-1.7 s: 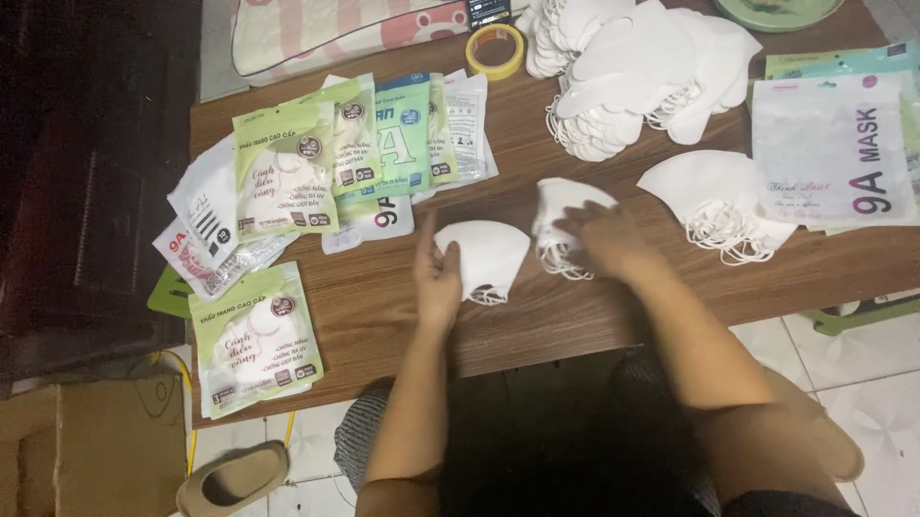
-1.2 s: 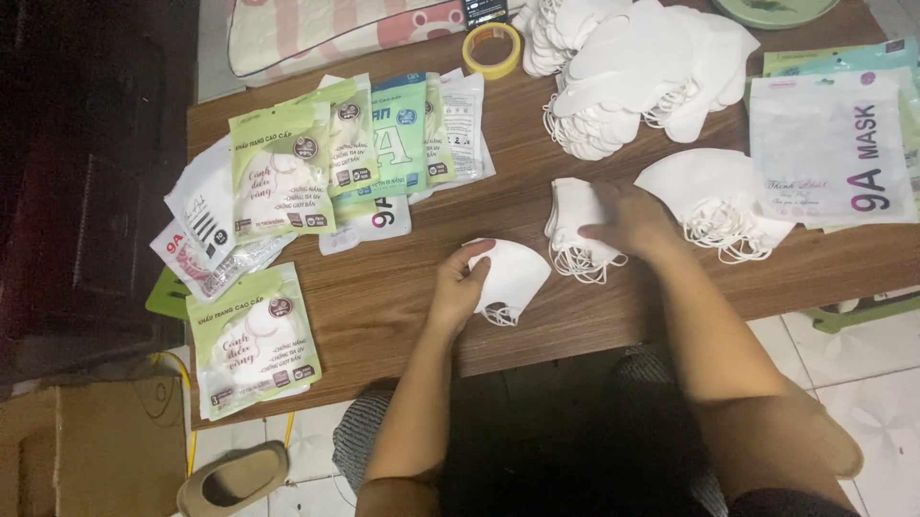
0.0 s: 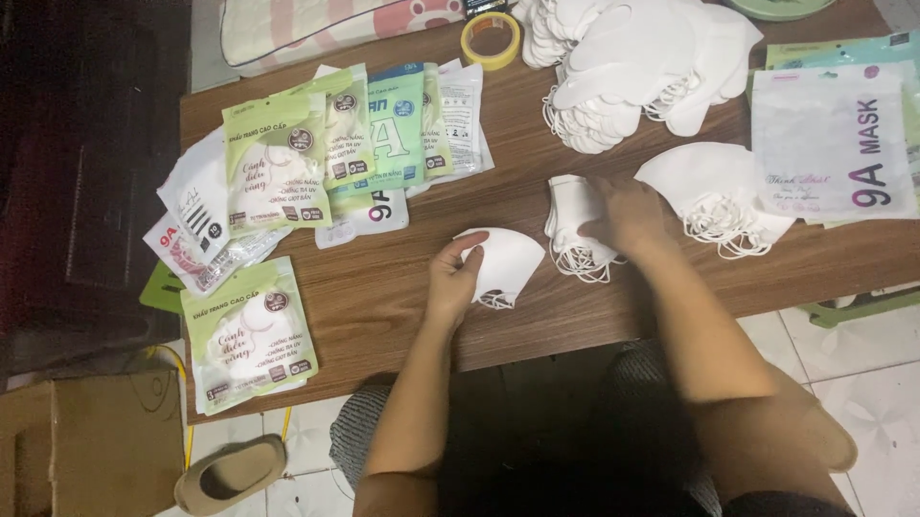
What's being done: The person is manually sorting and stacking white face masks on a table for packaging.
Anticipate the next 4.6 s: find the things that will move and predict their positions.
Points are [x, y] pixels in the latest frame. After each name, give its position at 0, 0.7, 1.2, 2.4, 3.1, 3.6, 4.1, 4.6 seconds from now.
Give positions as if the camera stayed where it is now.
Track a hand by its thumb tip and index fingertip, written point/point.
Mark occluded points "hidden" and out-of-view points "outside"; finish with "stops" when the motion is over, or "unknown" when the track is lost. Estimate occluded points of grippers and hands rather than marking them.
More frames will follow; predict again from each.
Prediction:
stack of white face masks: [505, 264] [501, 268] [524, 281] [509, 269] [500, 267] [514, 275] stops
white face mask: hidden [543, 267] [530, 281] hidden hidden hidden hidden hidden
white face mask: hidden hidden hidden hidden [578, 222] [528, 271] [518, 280] [518, 280]
right hand: [585, 231]/[592, 181] [536, 247]/[530, 240] [520, 256]/[520, 254] [585, 226]/[599, 189] [586, 207]/[587, 198] [530, 247]/[530, 242] [517, 252]/[518, 252] [512, 260]/[513, 257]

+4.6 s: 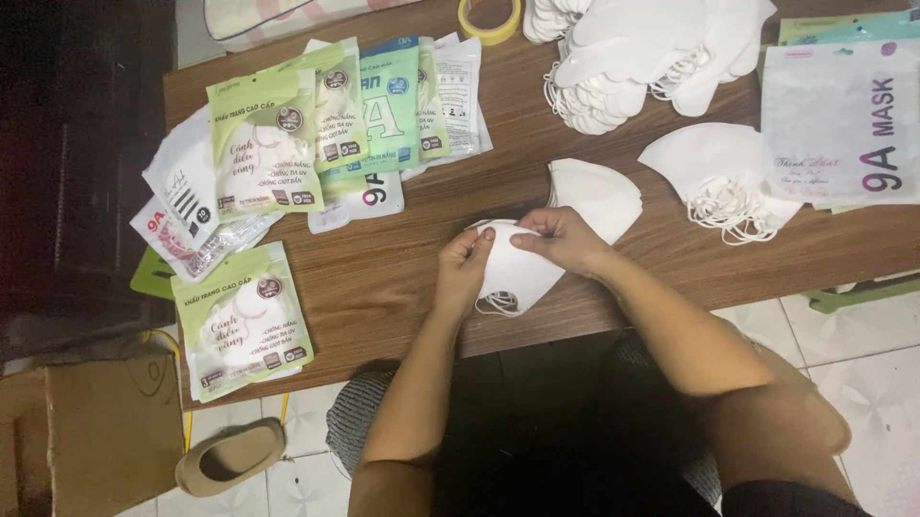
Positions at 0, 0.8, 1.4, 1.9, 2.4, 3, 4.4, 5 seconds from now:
stack of white face masks: [517, 266] [510, 257] [496, 252] [519, 263] [517, 264] [513, 255] stops
white face mask: hidden hidden [574, 213] [523, 260] [520, 262] hidden hidden hidden
left hand: [489, 232]/[496, 233] [478, 229]/[484, 226] [472, 225]/[478, 224] [484, 229]/[491, 227] [484, 229]/[492, 227] [476, 223]/[485, 223] stops
right hand: [514, 243]/[515, 240] [586, 208]/[598, 170] [586, 197]/[585, 188] [522, 239]/[522, 235] [515, 243]/[515, 238] [586, 201]/[599, 170] [525, 228]/[523, 223] [544, 209]/[543, 198]

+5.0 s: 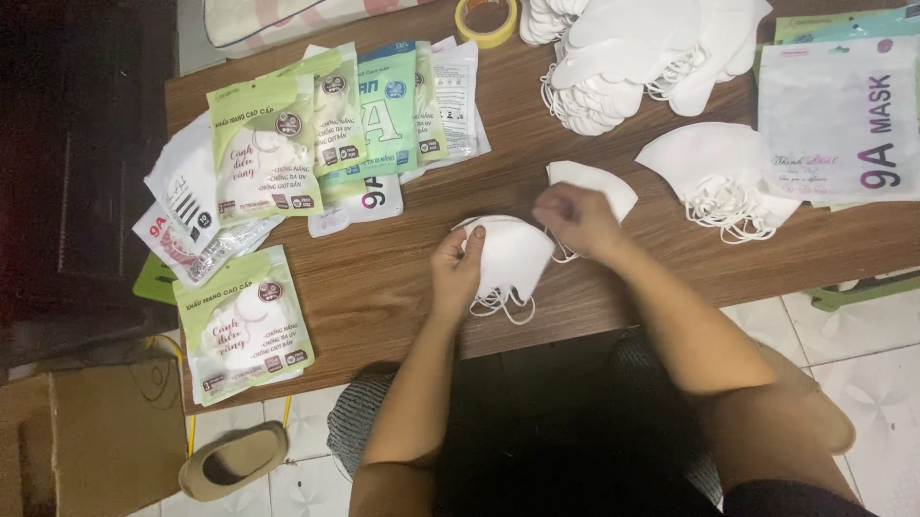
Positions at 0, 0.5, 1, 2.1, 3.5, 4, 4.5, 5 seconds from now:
white face mask: hidden hidden hidden hidden hidden hidden [546, 236] [524, 259]
left hand: [477, 231]/[481, 229] [470, 228]/[476, 227] [458, 227]/[446, 212] [477, 235]/[476, 222] [480, 233]/[484, 231] [477, 232]/[481, 230] [470, 232]/[475, 232] [477, 231]/[483, 232]
right hand: [539, 214]/[539, 204] [579, 208]/[597, 166] [590, 204]/[599, 173] [588, 189]/[587, 174] [586, 210]/[598, 169] [591, 191]/[593, 175] [551, 214]/[552, 209] [527, 235]/[528, 232]

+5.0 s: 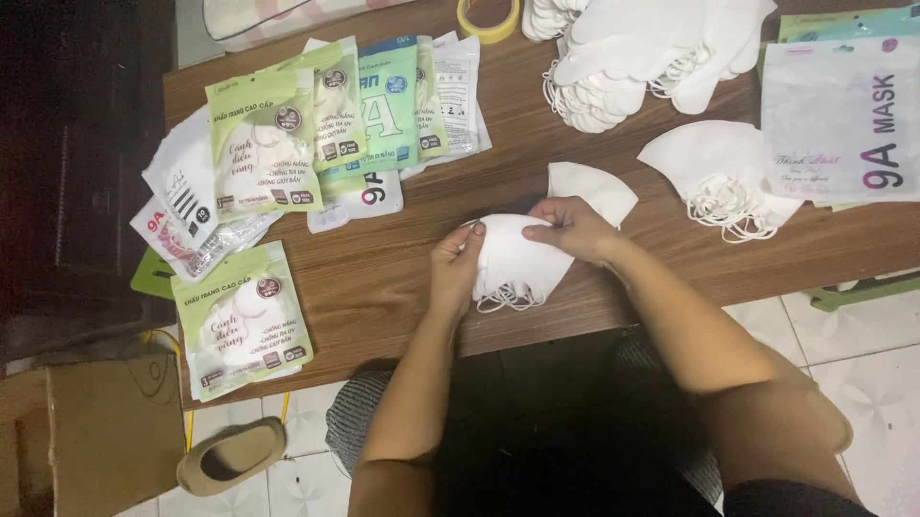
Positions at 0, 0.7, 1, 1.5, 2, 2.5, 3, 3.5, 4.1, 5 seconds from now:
right hand: [526, 231]/[527, 229] [536, 218]/[537, 211] [582, 207]/[593, 169] [579, 210]/[594, 177] [576, 207]/[595, 174] [582, 200]/[588, 189] [596, 154]/[596, 154] [588, 206]/[602, 180] [587, 208]/[596, 195] [527, 230]/[528, 210]

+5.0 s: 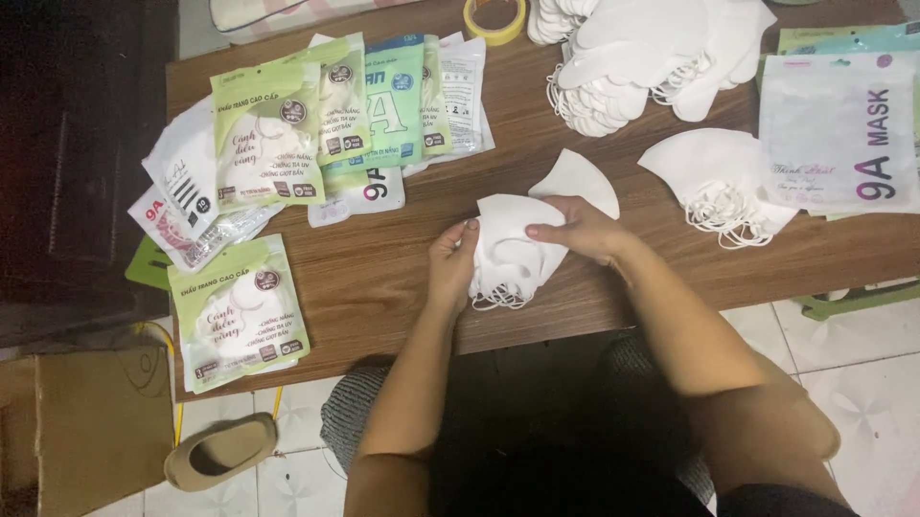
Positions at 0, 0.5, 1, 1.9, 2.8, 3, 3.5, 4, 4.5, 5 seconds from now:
stack of white face masks: [510, 258] [514, 252] [516, 250] [510, 240] [552, 245] [546, 242] [538, 237] [533, 237] [494, 228] [502, 229]
left hand: [470, 225]/[477, 224] [473, 217]/[482, 217] [483, 221]/[486, 218] [470, 211]/[479, 206] [512, 207]/[516, 205] [522, 206]/[525, 205] [507, 195]/[507, 208] [490, 204]/[495, 210] [470, 208]/[453, 181] [462, 209]/[449, 187]
right hand: [527, 230]/[527, 211] [525, 242]/[533, 236] [533, 215]/[544, 210] [596, 171]/[612, 151] [571, 213]/[576, 197] [566, 217]/[568, 203] [561, 200]/[558, 192] [568, 229]/[578, 184] [599, 191]/[597, 171] [563, 191]/[561, 180]

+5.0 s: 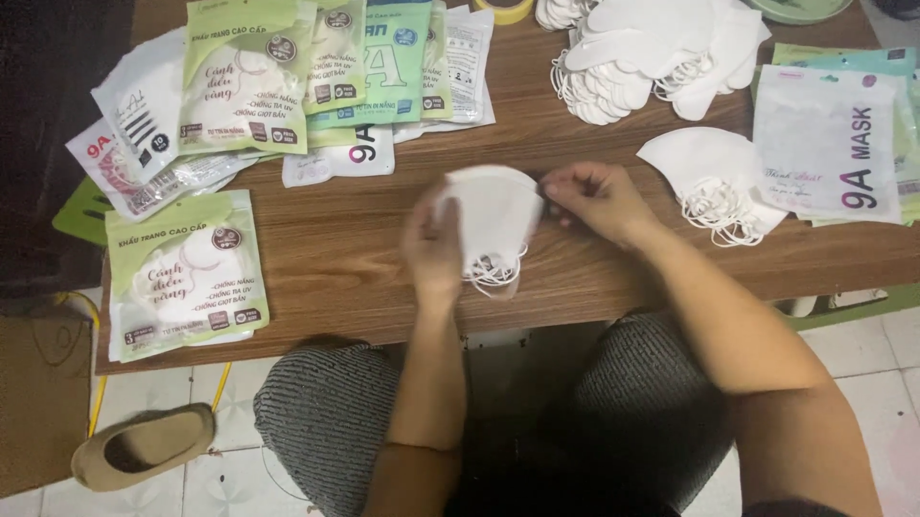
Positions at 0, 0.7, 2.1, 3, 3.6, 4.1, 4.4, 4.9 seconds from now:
stack of white face masks: [492, 220] [440, 190] [492, 223] [484, 221] [508, 230] [507, 229] [498, 226] [499, 225]
small bunch of white face masks: hidden [516, 217] [574, 189] [574, 189] [574, 189] [574, 189] [574, 187] [563, 193]
white face mask: hidden hidden hidden [555, 206] [517, 226] hidden hidden hidden
left hand: [453, 196]/[442, 172] [406, 195]/[390, 172] [472, 208]/[472, 194] [473, 205]/[472, 194] [481, 212]/[481, 206] [476, 211]/[477, 206] [468, 208]/[469, 204] [467, 206]/[469, 202]
right hand: [550, 191]/[547, 181] [516, 241]/[517, 219] [571, 190]/[584, 149] [557, 182]/[553, 174] [553, 173]/[554, 163] [561, 193]/[570, 141] [575, 154]/[580, 143] [561, 180]/[566, 158]

